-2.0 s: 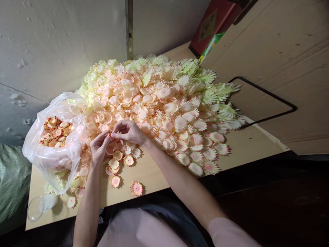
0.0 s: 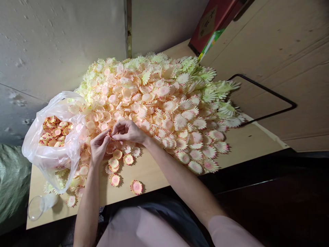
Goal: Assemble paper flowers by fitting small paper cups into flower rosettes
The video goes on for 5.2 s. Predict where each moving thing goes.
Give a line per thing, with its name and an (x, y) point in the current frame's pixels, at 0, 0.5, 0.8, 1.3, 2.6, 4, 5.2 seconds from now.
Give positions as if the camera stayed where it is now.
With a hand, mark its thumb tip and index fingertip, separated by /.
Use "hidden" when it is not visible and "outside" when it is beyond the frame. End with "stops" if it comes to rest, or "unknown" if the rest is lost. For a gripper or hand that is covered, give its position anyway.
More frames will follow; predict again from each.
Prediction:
left hand: (110, 137)/(109, 130) (111, 138)/(110, 131) (111, 138)/(109, 129) (116, 141)/(113, 130) (110, 136)/(106, 130) stops
right hand: (113, 139)/(116, 134) (113, 138)/(115, 133) (113, 138)/(115, 132) (115, 136)/(117, 132) (116, 129)/(120, 128) (111, 134)/(116, 130) (111, 138)/(114, 129)

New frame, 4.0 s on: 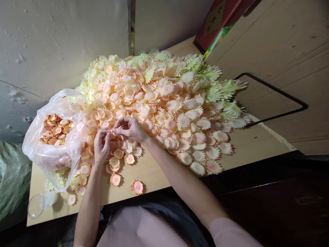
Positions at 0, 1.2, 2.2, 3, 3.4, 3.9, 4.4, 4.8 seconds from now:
right hand: (113, 133)/(118, 129) (113, 137)/(115, 128) (113, 133)/(118, 129) (117, 123)/(121, 124) (123, 120)/(125, 124) (117, 124)/(121, 119) (113, 129)/(112, 123) (112, 131)/(112, 127)

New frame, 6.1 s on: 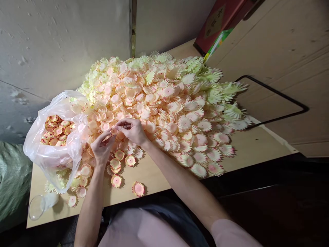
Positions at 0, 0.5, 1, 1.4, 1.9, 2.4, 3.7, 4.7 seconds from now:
small stack of pink paper flower cups: (114, 130) (107, 132) (112, 132) (112, 132) (112, 132) (114, 132) (110, 135) (111, 132)
left hand: (115, 139)/(111, 133) (112, 137)/(103, 129) (114, 138)/(110, 129) (114, 138)/(110, 129) (113, 138)/(109, 129) (113, 138)/(112, 133) (110, 137)/(108, 134) (111, 137)/(110, 130)
right hand: (114, 128)/(116, 128) (123, 118)/(125, 114) (114, 133)/(115, 130) (114, 134)/(116, 130) (115, 134)/(115, 129) (116, 130)/(118, 130) (123, 122)/(123, 122) (114, 134)/(113, 129)

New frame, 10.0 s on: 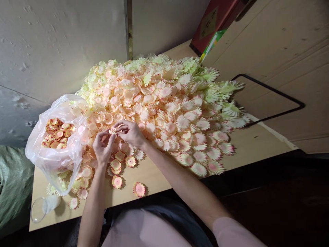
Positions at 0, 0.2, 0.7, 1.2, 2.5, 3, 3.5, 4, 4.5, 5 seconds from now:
left hand: (114, 136)/(110, 136) (113, 136)/(111, 136) (111, 136)/(111, 135) (112, 136)/(112, 135) (109, 136)/(110, 136) (105, 136)/(106, 136) (108, 136)/(108, 134) (106, 135)/(107, 134) (105, 135)/(107, 135) (111, 137)/(111, 136)

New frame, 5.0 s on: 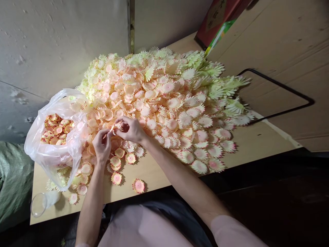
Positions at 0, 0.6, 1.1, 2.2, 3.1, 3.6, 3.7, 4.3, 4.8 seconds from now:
small stack of pink paper flower cups: (112, 129) (111, 131) (111, 132) (105, 138) (108, 136) (104, 134) (104, 132) (108, 133) (110, 131)
pale pink paper flower cup: hidden hidden (117, 128) (129, 113) (119, 123) (154, 87) hidden hidden hidden
left hand: (111, 133)/(111, 133) (110, 132)/(110, 134) (109, 133)/(110, 134) (105, 136)/(105, 138) (110, 136)/(111, 138) (103, 133)/(105, 133) (104, 133)/(106, 133) (107, 133)/(109, 133) (111, 136)/(108, 130)
right hand: (115, 132)/(116, 126) (116, 128)/(122, 133) (116, 127)/(125, 132) (132, 111)/(132, 118) (120, 121)/(123, 126) (148, 95)/(154, 85) (130, 112)/(129, 111) (110, 133)/(110, 133) (113, 132)/(112, 132)

